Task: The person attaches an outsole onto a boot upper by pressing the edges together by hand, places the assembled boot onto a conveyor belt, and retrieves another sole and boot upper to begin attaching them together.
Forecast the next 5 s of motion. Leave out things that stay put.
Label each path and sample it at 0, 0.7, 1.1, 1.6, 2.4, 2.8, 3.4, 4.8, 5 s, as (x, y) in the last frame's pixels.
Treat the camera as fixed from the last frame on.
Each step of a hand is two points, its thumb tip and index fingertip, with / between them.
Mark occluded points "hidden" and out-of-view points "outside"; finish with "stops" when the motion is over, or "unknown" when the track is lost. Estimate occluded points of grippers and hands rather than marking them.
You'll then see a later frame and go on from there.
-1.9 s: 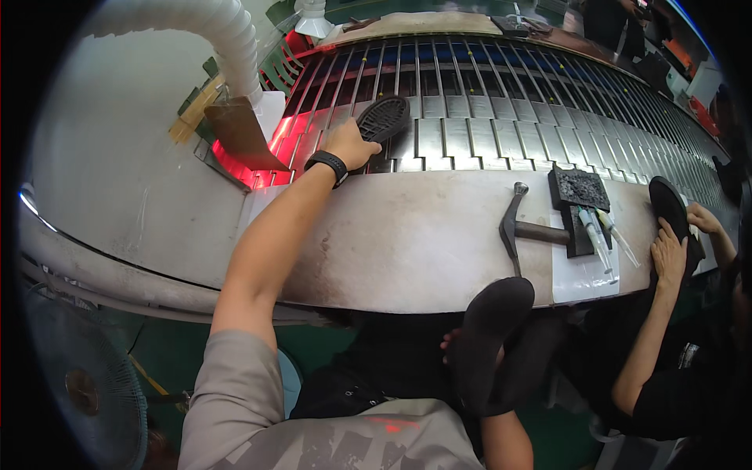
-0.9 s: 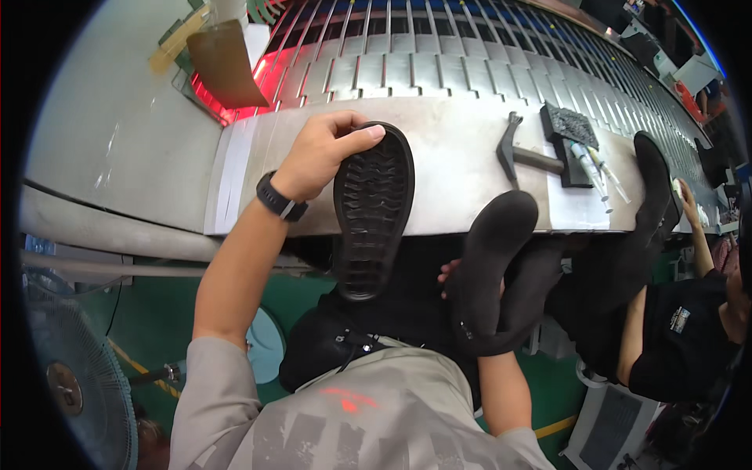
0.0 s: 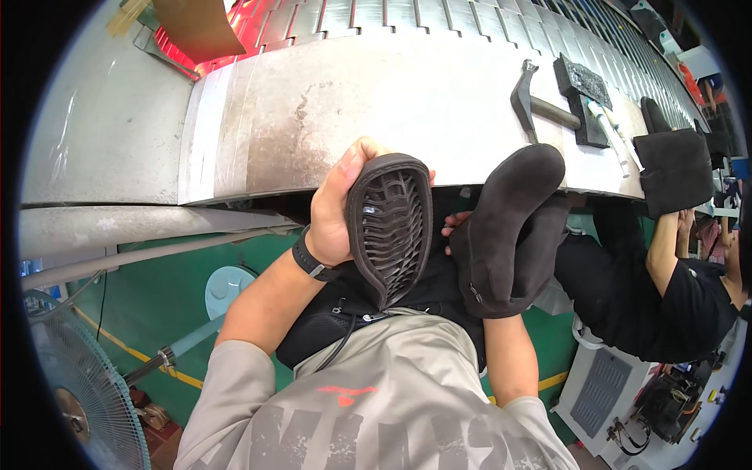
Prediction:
black rubber outsole: (390, 229) (385, 222) (367, 208) (397, 201) (410, 205) (422, 197) (422, 189) hidden (496, 162)
dark suede boot upper: (505, 237) (507, 237) (495, 287) (457, 304) (454, 307) (463, 286) (463, 283) (449, 314) (468, 304)
left hand: (344, 145)/(399, 157) (314, 118)/(405, 125) (269, 113)/(389, 109) (310, 120)/(470, 162) (316, 129)/(479, 174) (412, 111)/(486, 152) (427, 130)/(475, 151) (433, 260)/(479, 163) (474, 259)/(518, 130)
right hand: (483, 218)/(465, 210) (487, 215)/(472, 206) (453, 279)/(429, 285) (440, 258)/(423, 253) (406, 286)/(388, 262) (428, 274)/(427, 239) (413, 279)/(419, 241) (407, 263)/(386, 259) (418, 255)/(388, 267)

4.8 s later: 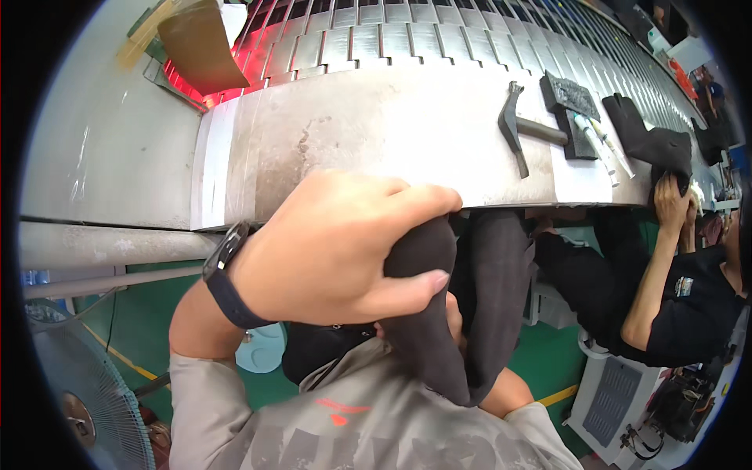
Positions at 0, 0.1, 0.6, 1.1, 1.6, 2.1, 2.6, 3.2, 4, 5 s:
black rubber outsole: hidden (469, 188) (439, 221) (453, 219) (463, 209) (464, 193) (544, 56) (485, 41) (475, 52) (440, 80)
dark suede boot upper: (441, 329) (457, 319) (479, 291) (478, 297) (481, 299) (502, 275) (433, 215) (413, 151) (401, 122) (375, 145)
left hand: (418, 279)/(453, 190) (454, 276)/(489, 157) (454, 233)/(476, 164) (447, 259)/(454, 185) (450, 256)/(459, 191) (497, 299)/(447, 140) (491, 166)/outside (462, 115)/(401, 15) (449, 120)/(386, 17) (418, 97)/(379, 17)
right hand: (403, 285)/(384, 281) (412, 276)/(386, 289) (420, 286)/(402, 300) (431, 243)/(402, 256) (432, 256)/(405, 258) (437, 274)/(422, 260) (438, 176)/(466, 151) (482, 39)/outside outside (411, 55)/(415, 15)

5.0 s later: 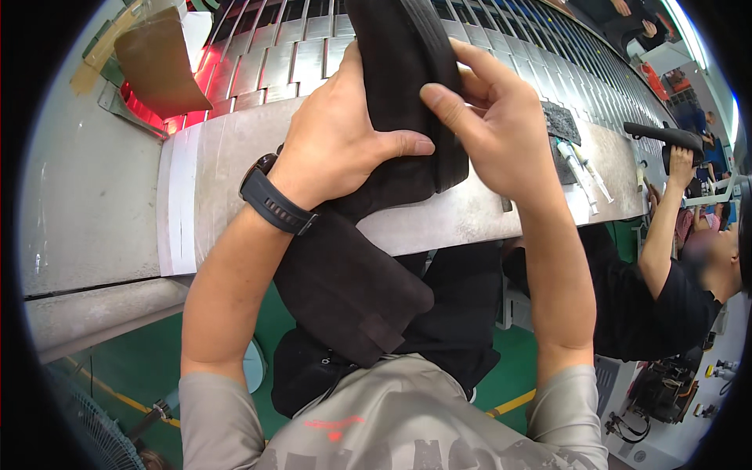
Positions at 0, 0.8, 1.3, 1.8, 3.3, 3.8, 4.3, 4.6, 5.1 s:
black rubber outsole: (449, 123) (425, 87) (430, 71) (415, 70) (443, 7) (414, 122) (457, 150) (452, 134) (451, 112)
dark suede boot upper: (376, 194) (361, 188) (356, 189) (354, 179) (283, 193) (293, 195) (353, 157) (338, 152) (332, 152)
left hand: (423, 140)/(382, 39) (408, 128)/(374, 47) (410, 143)/(353, 45) (394, 137)/(351, 53) (326, 153)/(319, 101) (313, 122)/(287, 35) (430, 133)/(395, 47) (416, 120)/(373, 45) (432, 94)/(355, 40)
right hand: (423, 95)/(428, 45) (409, 96)/(411, 69) (422, 9)/(452, 70) (382, 10)/(418, 54) (331, 118)/outside (432, 229)/(431, 168) (529, 16)/outside (529, 47)/(491, 34) (509, 30)/(463, 5)

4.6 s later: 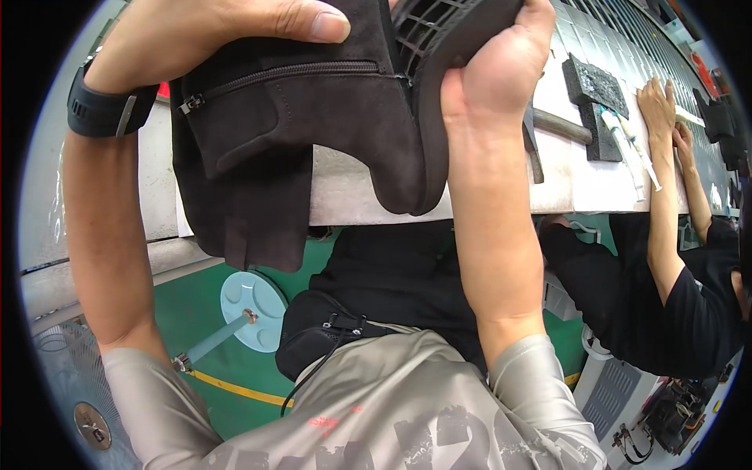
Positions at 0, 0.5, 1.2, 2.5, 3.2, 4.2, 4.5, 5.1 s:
black rubber outsole: (435, 76) (432, 49) (443, 41) (440, 364) (466, 423) (344, 188) (342, 215) (347, 218)
dark suede boot upper: (294, 106) (289, 108) (286, 118) (289, 353) (256, 347) (264, 143) (278, 134) (298, 138)
left hand: (373, 58)/outside (391, 26)/outside (339, 79)/outside (334, 369)/(275, 279) (317, 375)/(303, 357) (315, 273)/(269, 182) (350, 249)/(289, 171) (342, 257)/(303, 184)
right hand: outside outside outside (555, 438)/(429, 310) outside/(478, 406) (407, 230)/(355, 160) (379, 225)/(332, 182) (384, 225)/(341, 182)

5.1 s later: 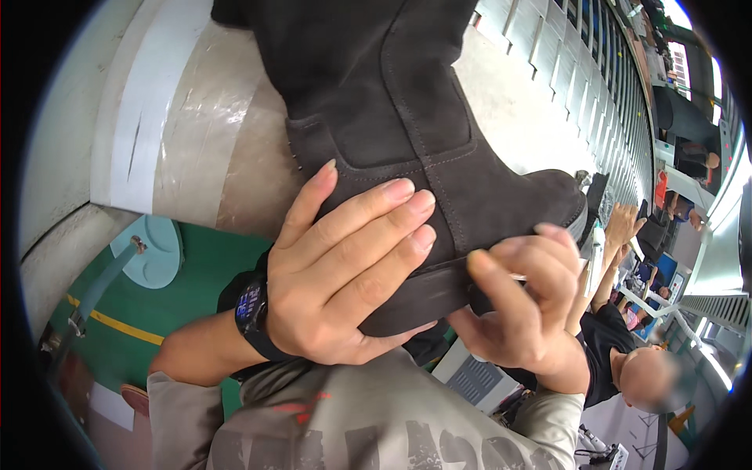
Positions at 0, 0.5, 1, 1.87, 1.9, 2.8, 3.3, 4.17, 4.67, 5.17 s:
black rubber outsole: (452, 286) (467, 281) (465, 277) (529, 244) (531, 241) (501, 275) (497, 245) (501, 253) (526, 257) (530, 249)
dark suede boot upper: (394, 117) (390, 136) (383, 136) (398, 94) (399, 93) (382, 125) (392, 90) (378, 116) (384, 142) (388, 132)
left hand: (415, 312)/(419, 224) (393, 319)/(402, 228) (403, 321)/(394, 239) (515, 252)/(523, 136) (514, 251)/(523, 139) (405, 218)/(490, 182) (394, 223)/(484, 173) (440, 298)/(449, 219) (421, 281)/(522, 205) (423, 282)/(528, 176)
right hand: (462, 287)/(469, 248) (496, 259)/(513, 254) (469, 281)/(546, 178) (652, 205)/(588, 123) (648, 186)/(586, 124) (522, 379)/(518, 208) (488, 262)/(488, 219) (567, 221)/(578, 201) (574, 336)/(587, 218) (588, 332)/(579, 208)

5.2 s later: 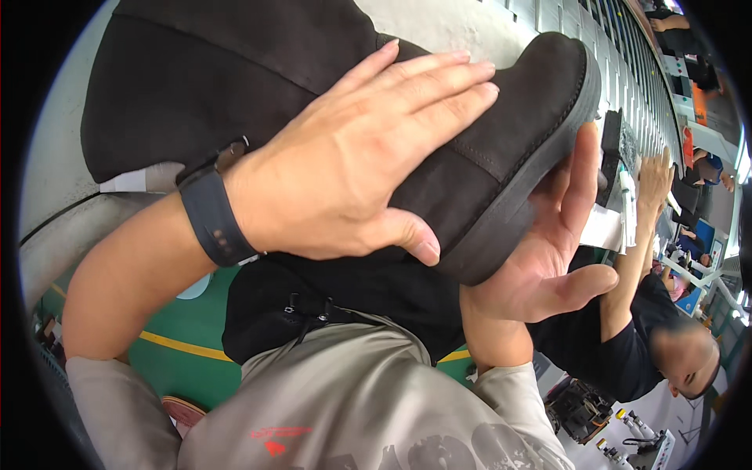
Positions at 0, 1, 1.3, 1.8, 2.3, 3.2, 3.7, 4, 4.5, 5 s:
black rubber outsole: (529, 179) (531, 172) (547, 227) (659, 197) (562, 184) (526, 168) (527, 174) (518, 157) hidden (633, 378)
dark suede boot upper: (329, 76) (359, 84) (346, 77) (517, 142) (430, 94) (397, 121) (394, 134) (378, 121) (639, 128) (671, 328)
left hand: (411, 239)/(500, 89) (404, 200)/(485, 123) (395, 228)/(484, 116) unknown
right hand: (627, 282)/(586, 130) (548, 183)/(568, 142) (506, 309)/(627, 187) unknown

